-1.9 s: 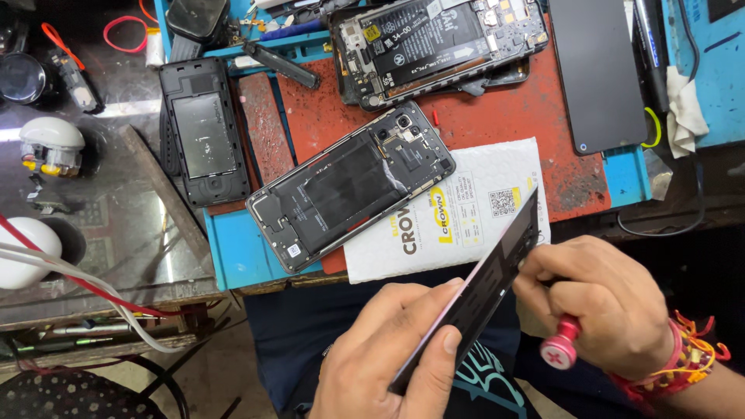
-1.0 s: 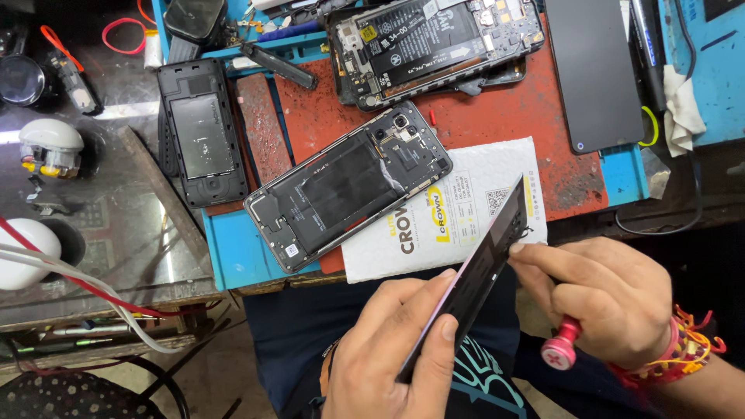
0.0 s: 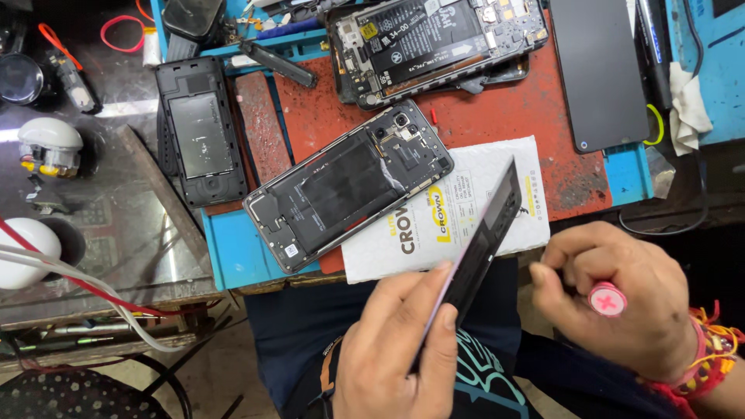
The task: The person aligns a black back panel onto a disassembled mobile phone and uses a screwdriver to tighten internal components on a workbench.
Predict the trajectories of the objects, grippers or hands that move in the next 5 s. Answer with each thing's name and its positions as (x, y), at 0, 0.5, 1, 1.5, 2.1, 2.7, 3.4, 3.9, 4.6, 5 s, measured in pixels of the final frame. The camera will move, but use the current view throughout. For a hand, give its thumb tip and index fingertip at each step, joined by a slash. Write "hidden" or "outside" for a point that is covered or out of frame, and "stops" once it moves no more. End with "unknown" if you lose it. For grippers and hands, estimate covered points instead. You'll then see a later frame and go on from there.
black phone back panel: (473, 261) (464, 252) (472, 257) (472, 255) (467, 255) (470, 258) (481, 263) (458, 348) (420, 380) (432, 373)
red precision screwdriver: (605, 297) (535, 301) (510, 299) (530, 301) (560, 311) (542, 305) (618, 257) (559, 294) (521, 316) (524, 319)
left hand: (449, 312)/(448, 268) (434, 296)/(433, 252) (449, 309)/(447, 266) (446, 304)/(442, 261) (441, 304)/(435, 261) (446, 310)/(441, 268) (447, 334)/(436, 285) (368, 396)/(425, 251) (381, 355)/(439, 274) (455, 411)/(467, 294)
right hand: (530, 270)/(579, 281) (502, 269)/(540, 261) (509, 284)/(519, 262) (491, 259)/(535, 265) (508, 248)/(559, 265) (520, 286)/(540, 272) (542, 278)/(584, 274) (497, 340)/(541, 319) (468, 353)/(506, 340) (469, 366)/(510, 346)

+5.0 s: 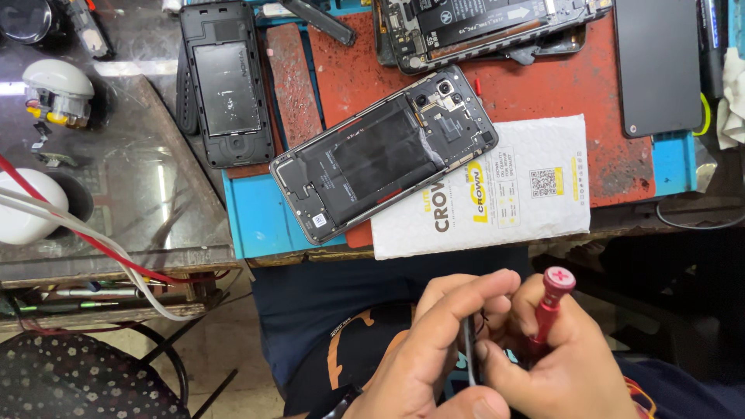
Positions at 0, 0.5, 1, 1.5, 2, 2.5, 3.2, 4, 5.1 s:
black phone back panel: (468, 361) (479, 369) (476, 373) (482, 375) (491, 377) (486, 380) (503, 383) (494, 382) (474, 366)
red precision screwdriver: (547, 310) (562, 324) (601, 382) (567, 338) (563, 329) (577, 328) (575, 332) (611, 361) (611, 364)
left hand: (502, 403)/(502, 281) (510, 414)/(518, 295) (504, 406)/(515, 299) (512, 411)/(523, 298) (523, 406)/(535, 307) (512, 408)/(527, 310) (521, 402)/(553, 329) (514, 392)/(535, 319) (435, 373)/(493, 272)
right hand: (485, 354)/(530, 336) (492, 359)/(542, 342) (497, 359)/(556, 361) (489, 364)/(537, 347) (497, 365)/(522, 335) (506, 366)/(552, 344) (507, 372)/(523, 332) (519, 376)/(572, 369) (530, 356)/(571, 367)

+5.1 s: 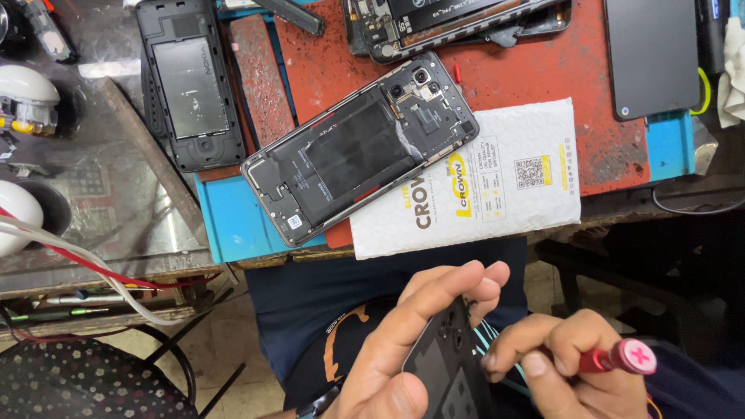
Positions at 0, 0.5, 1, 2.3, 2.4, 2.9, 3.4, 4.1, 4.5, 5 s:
black phone back panel: (448, 372) (432, 365) (441, 366) (464, 371) (462, 368) (464, 366) (565, 297) (547, 187) (524, 119) (516, 115)
red precision screwdriver: (605, 360) (573, 333) (643, 401) hidden hidden hidden hidden (725, 54) (710, 192) (629, 314)
left hand: (400, 384)/(474, 271) (345, 309)/(451, 234) (373, 308)/(471, 244) (409, 316)/(509, 275) (408, 311)/(508, 271) (396, 294)/(505, 257) (428, 298)/(458, 205) (545, 250)/(532, 228) (530, 176)/(518, 84) (524, 161)/(500, 68)
right hand: (523, 352)/(565, 362) (503, 374)/(545, 353) (509, 335)/(588, 360) (622, 333)/(632, 346) (646, 314)/(628, 321) (608, 326)/(656, 329) (629, 279)/(638, 263) (573, 144)/(685, 117) (706, 187)/(730, 186) (558, 263)/(596, 274)

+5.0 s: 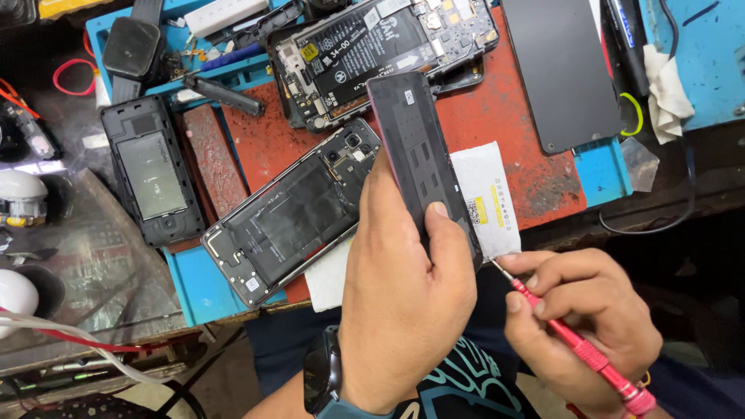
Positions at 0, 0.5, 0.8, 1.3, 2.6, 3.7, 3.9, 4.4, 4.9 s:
black phone back panel: (424, 169) (424, 163) (425, 157) (429, 156) (442, 161) stops
red precision screwdriver: (576, 341) (558, 332) (543, 328) (527, 329) (512, 288) (558, 329) (544, 331) (553, 330) (533, 334)
left hand: (438, 209)/(404, 128) (437, 207)/(392, 123) (439, 209)/(404, 123) (442, 207)/(408, 126) (446, 219)/(413, 132) (445, 217)/(411, 133) (447, 216)/(413, 135) (446, 217)/(418, 136) (447, 222)/(426, 143)
right hand: (510, 292)/(541, 302) (494, 293)/(528, 299) (485, 291)/(512, 300) (472, 286)/(496, 295) (500, 262)/(501, 238) (494, 285)/(526, 292) (485, 286)/(517, 296) (494, 281)/(528, 289) (472, 286)/(503, 293)

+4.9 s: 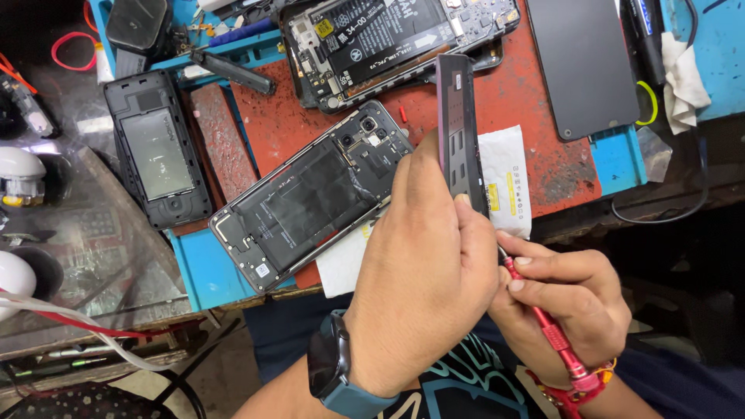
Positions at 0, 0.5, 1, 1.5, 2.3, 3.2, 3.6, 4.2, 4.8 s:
black phone back panel: (462, 145) (466, 145) (465, 147) (464, 145) (459, 147) (476, 155) (542, 111) (523, 105) (528, 99)
red precision screwdriver: (547, 324) (540, 298) (548, 320) (549, 310) (528, 294) (579, 298) (702, 272) (643, 273) (612, 274)
left hand: (466, 210)/(444, 129) (467, 209)/(452, 140) (467, 210)/(448, 138) (466, 205)/(451, 142) (464, 213)/(449, 149) (472, 209)/(467, 146) (536, 183)/(526, 104) (534, 159)/(501, 107) (537, 159)/(502, 90)
right hand: (484, 277)/(517, 283) (488, 252)/(518, 261) (489, 265)/(527, 278) (494, 258)/(530, 270) (493, 230)/(504, 220) (540, 239)/(542, 221) (645, 208)/(641, 206) (568, 227)/(602, 237) (547, 224)/(586, 234)

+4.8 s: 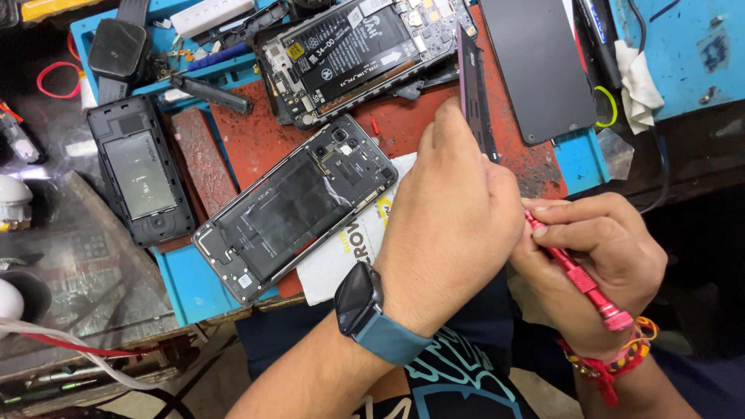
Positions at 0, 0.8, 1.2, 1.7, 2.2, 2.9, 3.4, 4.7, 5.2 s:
red precision screwdriver: (570, 268) (573, 264) (570, 260) (578, 261) (568, 243) (565, 255) (563, 254) (603, 255) (534, 236)
left hand: (490, 163)/(456, 103) (486, 164)/(456, 110) (488, 165)/(456, 116) (486, 163)/(455, 108) (487, 166)/(462, 121) (487, 166)/(463, 132) (487, 170)/(463, 135) (483, 168)/(466, 144) (485, 174)/(466, 137)
right hand: (510, 225)/(545, 231) (517, 220)/(550, 228) (509, 217)/(540, 219) (515, 214)/(547, 221) (514, 207)/(540, 209) (507, 216)/(536, 218) (509, 214)/(537, 218) (554, 195)/(561, 176) (513, 186)/(515, 167)

